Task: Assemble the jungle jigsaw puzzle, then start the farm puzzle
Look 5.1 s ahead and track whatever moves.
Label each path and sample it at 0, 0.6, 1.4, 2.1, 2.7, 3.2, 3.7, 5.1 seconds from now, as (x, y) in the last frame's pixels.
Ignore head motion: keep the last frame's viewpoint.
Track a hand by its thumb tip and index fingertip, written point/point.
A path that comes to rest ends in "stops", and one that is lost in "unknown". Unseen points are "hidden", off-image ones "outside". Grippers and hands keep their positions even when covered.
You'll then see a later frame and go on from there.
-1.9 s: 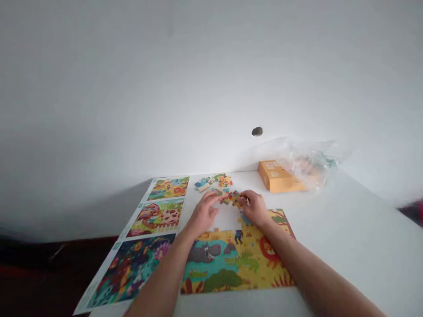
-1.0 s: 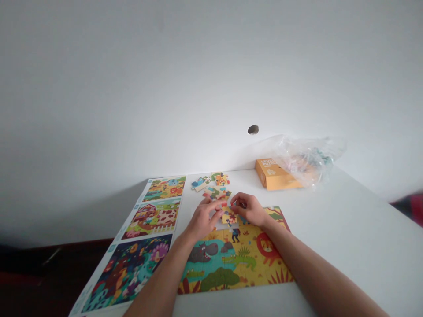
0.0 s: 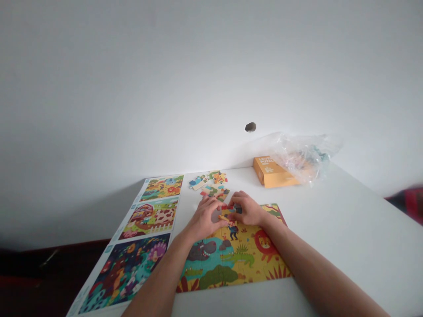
left hand: (228, 222)/(226, 209) (227, 223)/(225, 210) (227, 222)/(225, 211) (227, 223)/(226, 211) (220, 221)/(224, 210) (216, 218)/(221, 213) (216, 227)/(220, 229) (209, 206)/(215, 202)
right hand: (230, 217)/(229, 210) (230, 227)/(224, 198) (230, 227)/(225, 196) (229, 214)/(229, 196) (233, 206)/(230, 199) (225, 237)/(221, 229) (230, 237)/(227, 229) (237, 211)/(229, 212)

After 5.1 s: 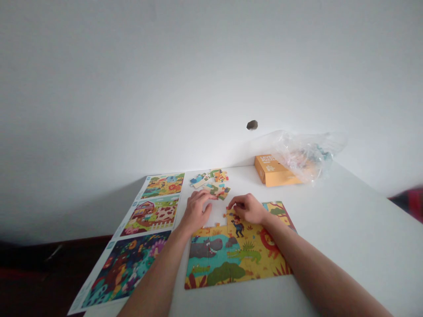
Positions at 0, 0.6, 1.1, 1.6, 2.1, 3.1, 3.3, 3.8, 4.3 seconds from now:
orange puzzle piece with dark patch: (223, 193) (223, 193) (223, 193) (222, 196) (220, 200) (219, 199) (218, 199) (206, 194) (205, 194)
left hand: (210, 204)/(216, 200) (210, 201)/(211, 200) (216, 204)/(219, 195) (217, 205)/(217, 203) (221, 208)/(217, 197) (213, 202)/(213, 196) (211, 200)/(214, 196) (205, 202)/(214, 196) (214, 202)/(217, 198)
right hand: (238, 209)/(229, 211) (238, 209)/(230, 210) (237, 206)/(230, 207) (239, 204)/(232, 204) (239, 201)/(231, 195) (233, 207)/(227, 194) (233, 208)/(226, 197) (233, 204)/(229, 190) (216, 180)/(230, 173)

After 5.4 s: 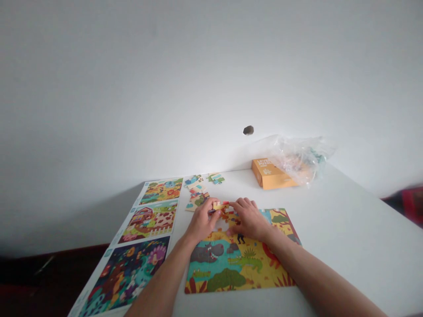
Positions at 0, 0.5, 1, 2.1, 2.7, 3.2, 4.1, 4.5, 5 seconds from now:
orange tiger puzzle piece: (221, 207) (219, 208) (219, 210) (223, 218) (220, 218) (220, 223) stops
left hand: (219, 211)/(219, 204) (218, 210)/(217, 206) (220, 212)/(218, 210) (222, 211)/(221, 215) (216, 210)/(214, 216) (217, 214)/(214, 219) (218, 220)/(213, 220) (219, 226)/(213, 220) (219, 227)/(218, 214)
right hand: (227, 233)/(228, 205) (239, 213)/(241, 203) (235, 238)/(238, 211) (233, 209)/(241, 221) (238, 207)/(237, 216) (237, 208)/(237, 217) (228, 228)/(222, 217) (228, 228)/(223, 217) (228, 228)/(223, 223)

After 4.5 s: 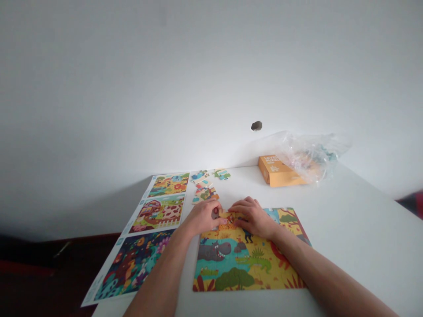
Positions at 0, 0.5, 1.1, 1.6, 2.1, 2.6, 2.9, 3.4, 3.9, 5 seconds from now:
orange puzzle piece with dark patch: (209, 194) (209, 194) (209, 194) (209, 194) (209, 194) (209, 194) (209, 194) (209, 194) (210, 195) (231, 204)
left hand: (225, 220)/(220, 215) (225, 222)/(224, 210) (226, 224)/(223, 212) (224, 222)/(224, 213) (219, 215)/(225, 213) (219, 218)/(225, 213) (219, 219)/(225, 213) (214, 208)/(219, 207) (210, 201)/(211, 193) (226, 205)/(229, 195)
right hand: (234, 223)/(229, 212) (234, 223)/(229, 218) (229, 223)/(231, 205) (237, 205)/(241, 199) (230, 245)/(220, 236) (229, 259)/(215, 243) (236, 259)/(222, 248) (239, 233)/(231, 230) (245, 249)/(229, 227) (238, 214)/(234, 196)

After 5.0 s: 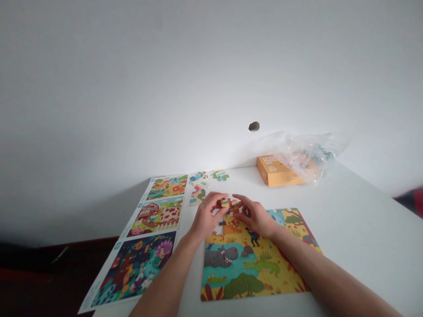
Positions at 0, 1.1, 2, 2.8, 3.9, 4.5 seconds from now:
orange puzzle piece with dark patch: (229, 206) (218, 202) (219, 211) (218, 223) stops
left hand: (225, 207)/(228, 197) (214, 200)/(214, 198) (217, 208)/(220, 205) (216, 216)/(219, 216) (222, 227)/(221, 216) (222, 221)/(221, 216)
right hand: (237, 215)/(233, 197) (239, 227)/(238, 213) (242, 260)/(226, 236) (238, 240)/(223, 229) (233, 242)/(226, 235) (234, 243)/(225, 236)

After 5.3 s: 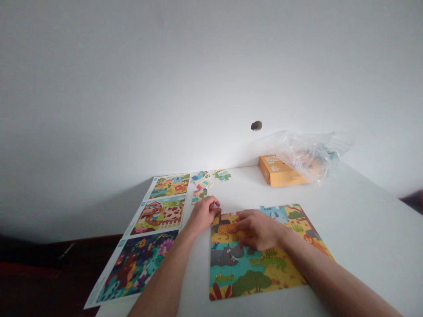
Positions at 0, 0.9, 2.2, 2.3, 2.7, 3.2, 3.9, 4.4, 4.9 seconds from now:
partly assembled jungle puzzle: (262, 250) (239, 248) (239, 243) (239, 243) (239, 243) (239, 243) (239, 243) (241, 245) (243, 252)
green, red and blue puzzle piece: (200, 196) (200, 196) (200, 196) (200, 196) (200, 196) (203, 195) (212, 197) (215, 199) (228, 205)
left hand: (217, 209)/(218, 208) (236, 213)/(231, 223) (228, 207)/(221, 217) (227, 207)/(221, 216) (202, 199)/(193, 191) (206, 200)/(199, 191) (212, 202)/(212, 192) (214, 204)/(216, 191) (218, 206)/(226, 195)
right hand: (244, 243)/(234, 235) (234, 233)/(238, 232) (265, 206)/(275, 209) (263, 197)/(271, 203) (251, 214)/(245, 207) (250, 216)/(246, 213) (244, 229)/(234, 214) (250, 241)/(234, 219) (243, 214)/(237, 201)

